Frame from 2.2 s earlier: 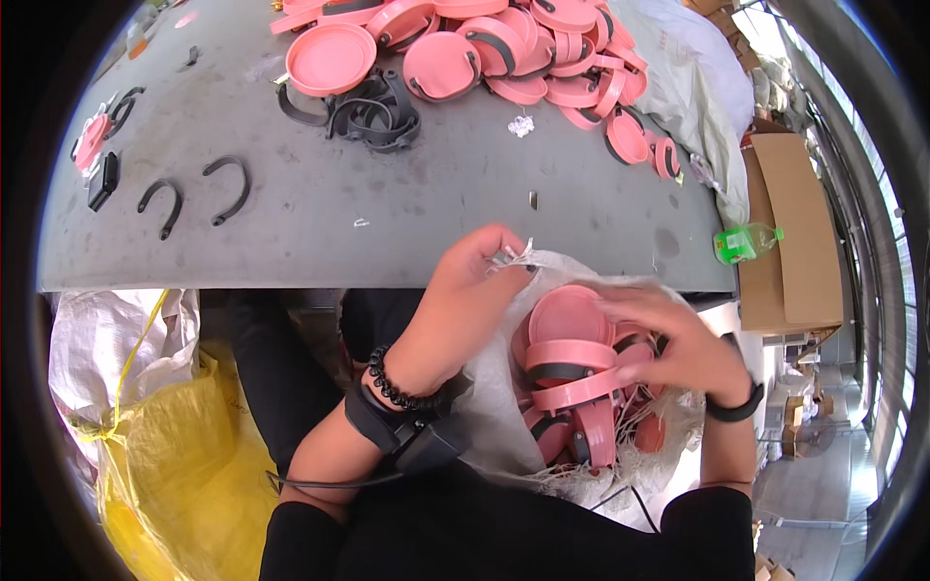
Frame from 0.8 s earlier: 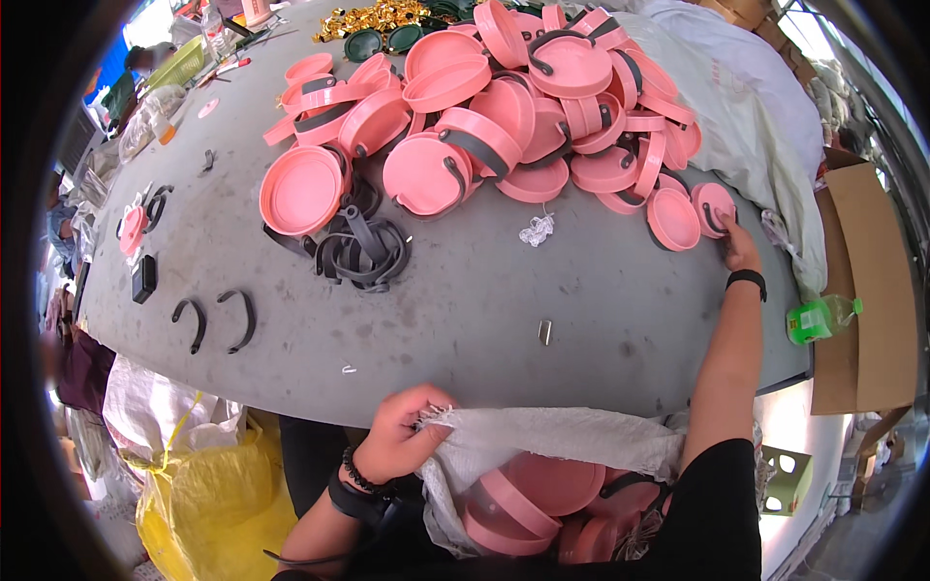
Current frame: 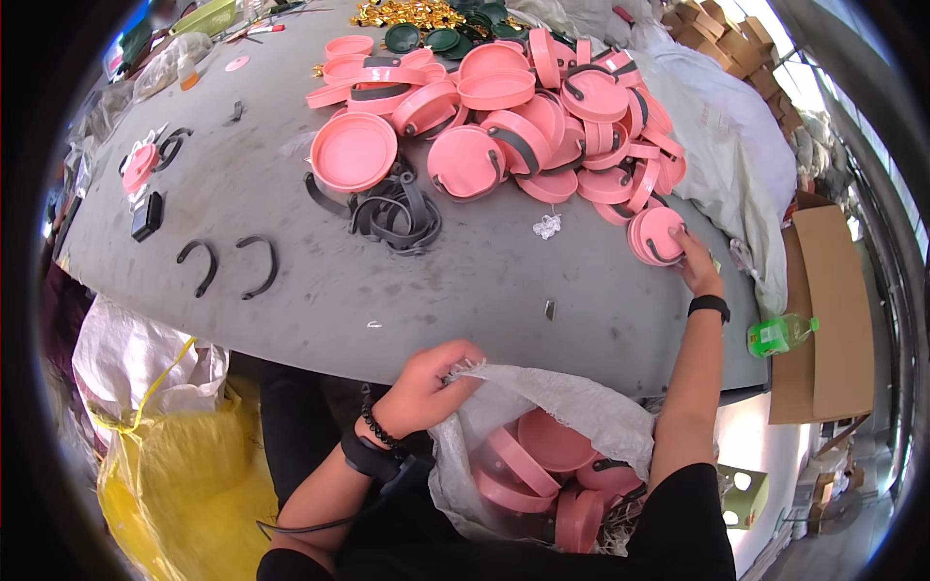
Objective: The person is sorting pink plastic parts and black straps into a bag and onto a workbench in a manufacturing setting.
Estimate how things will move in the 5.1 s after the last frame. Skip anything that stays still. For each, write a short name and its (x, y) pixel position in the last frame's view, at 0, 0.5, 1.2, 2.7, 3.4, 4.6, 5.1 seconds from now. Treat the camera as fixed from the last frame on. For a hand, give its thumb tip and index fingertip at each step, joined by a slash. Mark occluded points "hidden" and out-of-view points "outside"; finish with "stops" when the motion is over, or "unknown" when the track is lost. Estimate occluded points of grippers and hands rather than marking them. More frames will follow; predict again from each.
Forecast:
white woven sack: (538, 458) (515, 458) (525, 442) (566, 494) (560, 497) (542, 502) (533, 409)
pair of pink lids with black handles: (658, 235) (653, 227) (653, 235) (642, 546) (676, 524) hidden hidden
left hand: (472, 381)/(480, 371) (490, 366)/(495, 349) (491, 366)/(493, 350) (489, 354)/(490, 356) (473, 340)/(480, 332) (522, 366)/(520, 350) (534, 332)/(537, 318)
right hand: (672, 232)/(673, 228) (682, 247)/(690, 225) (679, 241)/(668, 229) (692, 500)/(698, 486) (707, 547)/(698, 527) (572, 494)/(571, 477) (709, 431)/(713, 396)

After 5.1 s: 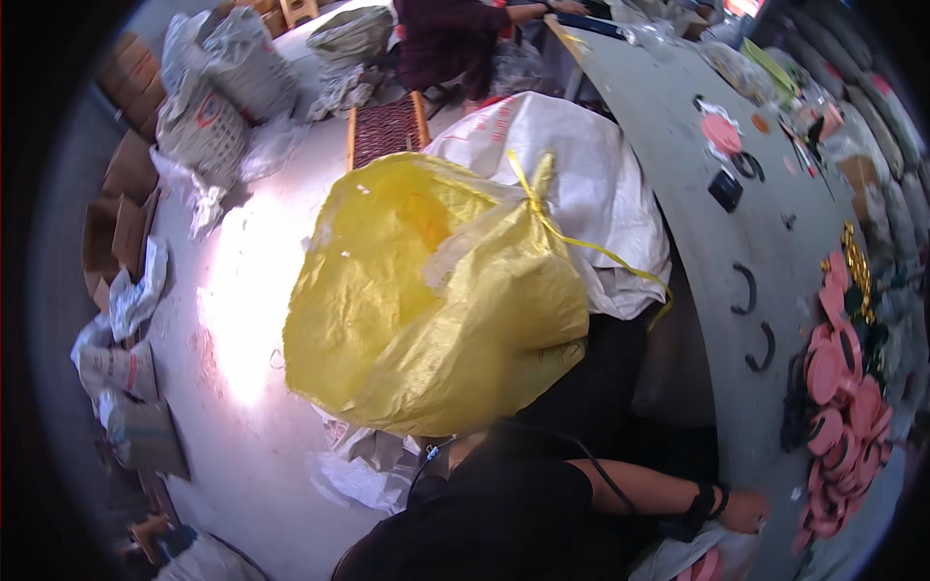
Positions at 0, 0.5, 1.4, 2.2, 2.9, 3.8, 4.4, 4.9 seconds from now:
white woven sack: (695, 558) (678, 579) outside (694, 577) (697, 578) outside outside outside
bunch of pink lids with black handles: hidden hidden (807, 544) (803, 562) (848, 515) (862, 521) outside outside
left hand: (752, 531)/(755, 527) (735, 534)/(741, 525) (726, 524)/(730, 520) (720, 522)/(724, 521) (722, 522)/(726, 521) (722, 525)/(728, 522) (743, 525)/(744, 524) (742, 543)/(747, 542)
right hand: outside (771, 570)/(786, 565) (786, 550)/(788, 550) (805, 556)/(797, 571) (852, 531)/(843, 524) (854, 534)/(857, 532) outside outside

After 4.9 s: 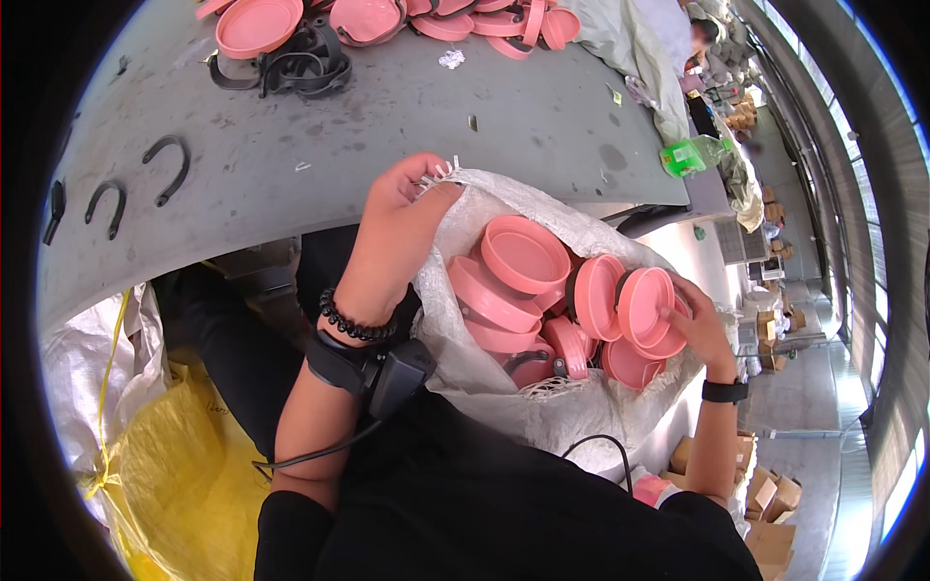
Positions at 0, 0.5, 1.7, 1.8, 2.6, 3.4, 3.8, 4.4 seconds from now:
white woven sack: (552, 320) (570, 292) (511, 222) (506, 227) (494, 236) (496, 250) (497, 251) (505, 246)
bunch of pink lids with black handles: (632, 306) (621, 352) stops
stack of pink lids with black handles: (559, 28) (559, 28) (570, 24) (566, 32) (557, 22) (553, 22) (537, 14) (544, 20)
left hand: (458, 187)/(461, 177) (478, 153)/(460, 171) (424, 205)/(414, 211) (421, 210)/(416, 212) (418, 208)/(405, 217) (414, 206)/(408, 218) (415, 210)/(415, 214) (424, 196)/(418, 207)
right hand: (668, 307)/(668, 279) (702, 245)/(705, 216) (563, 29)/(578, 28) (561, 32)/(586, 30) (567, 23)/(579, 27) (576, 26)/(560, 24) (552, 16)/(537, 14) (548, 19)/(542, 14)

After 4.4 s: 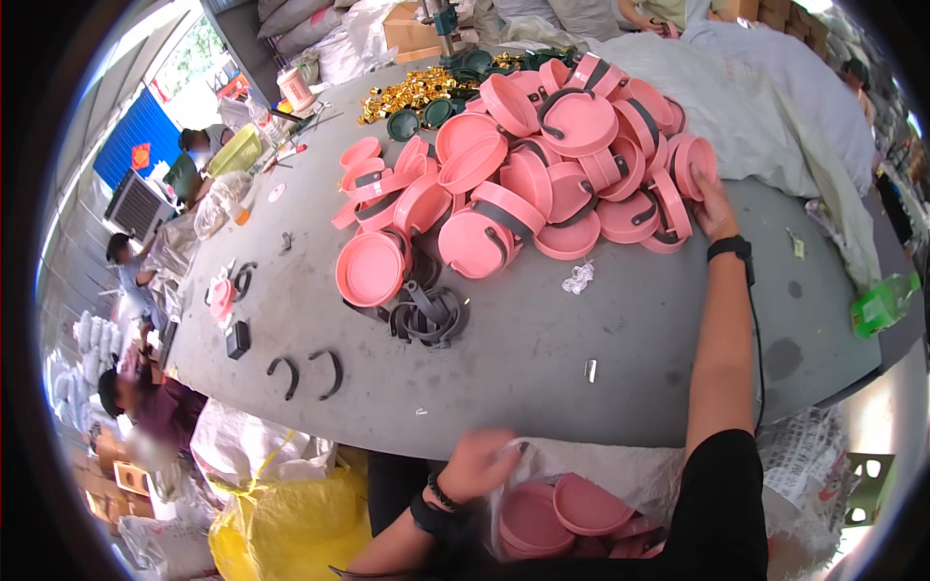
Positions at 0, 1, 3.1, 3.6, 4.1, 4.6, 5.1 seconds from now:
white woven sack: (584, 501) outside (561, 527) (573, 557) (577, 565) (585, 570) (553, 521)
stack of pink lids with black handles: (692, 167) outside (666, 527) stops
bunch of pink lids with black handles: hidden hidden (597, 122) outside (733, 579) outside hidden
left hand: (518, 448)/(514, 454) (543, 478)/(557, 489) (539, 446)/(547, 450) (529, 427)/(539, 431) (525, 428)/(537, 433) (537, 427)/(541, 435) (544, 437)/(548, 446)
right hand: (694, 168)/(689, 157) outside/(695, 514) (642, 110)/(638, 102) outside (747, 578)/(756, 566) (666, 526)/(688, 481) (520, 182)/(538, 122)

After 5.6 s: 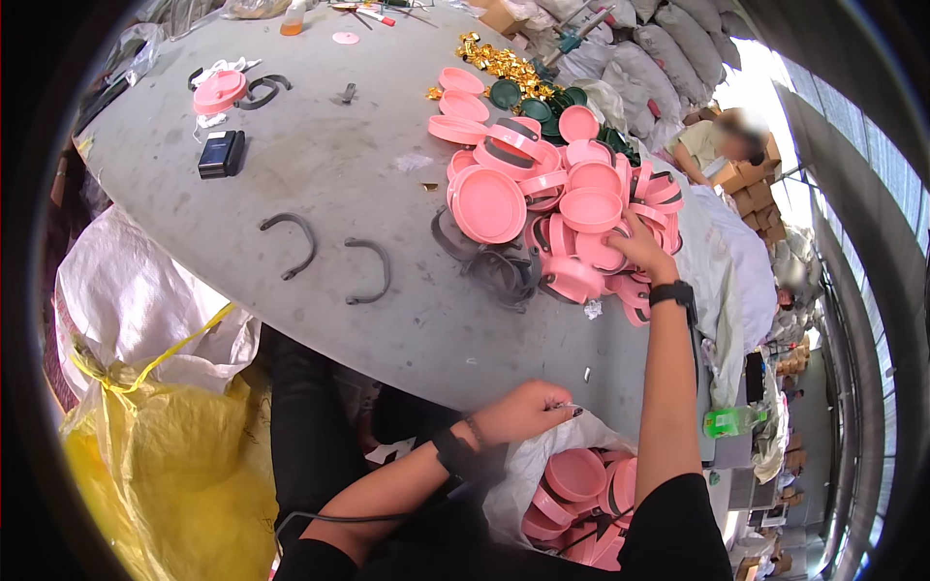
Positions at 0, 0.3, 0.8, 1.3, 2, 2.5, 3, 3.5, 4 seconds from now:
white woven sack: (564, 487) (559, 488) (562, 490) (583, 500) (584, 531) (586, 540) (577, 537) (575, 533) (591, 555)
large bunch of pink lids with black handles: (596, 215) (597, 218) (594, 226) (669, 283) (704, 535) (662, 559) (648, 527) stops
pink lid with black handle: (571, 279) (557, 326) stops
left hand: (574, 413)/(561, 420) (576, 415)/(564, 421) (574, 412)/(561, 421) (566, 410)/(558, 417) (574, 410)/(573, 416) (587, 417)/(586, 423) (580, 414)/(580, 419) (564, 408)/(566, 415) (600, 443)/(599, 441)
right hand: (605, 241)/(615, 209) (610, 223)/(611, 211) (605, 240)/(605, 215) (681, 283)/(679, 252) (742, 561)/(739, 530) (655, 579)/(669, 551) (617, 547)/(629, 523) (613, 560)/(615, 530) (679, 521)/(697, 502)

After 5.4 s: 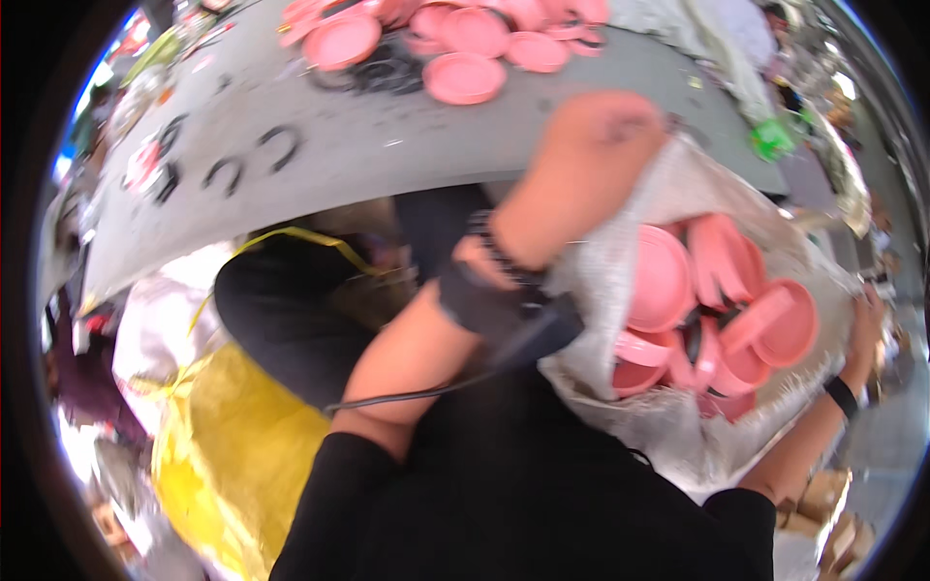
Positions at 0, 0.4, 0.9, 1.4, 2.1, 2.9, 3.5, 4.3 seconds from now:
white woven sack: (697, 320) (694, 298) (614, 213) (619, 226) (624, 300) (650, 307) (687, 254) (679, 310)
left hand: (661, 142)/(659, 147) (588, 186)/(578, 157) (445, 157)/(437, 158) (445, 168)/(437, 163) (458, 168)/(456, 163) (441, 165)/(428, 176) (565, 198)/(569, 205) (631, 189)/(630, 209)
right hand: (859, 297)/(864, 286) (841, 265)/(839, 257) (728, 59)/(724, 54) (673, 131)/(670, 128) (733, 252)/(730, 252) (755, 248)/(744, 253) (781, 295)/(775, 296) (694, 429)/(700, 430)

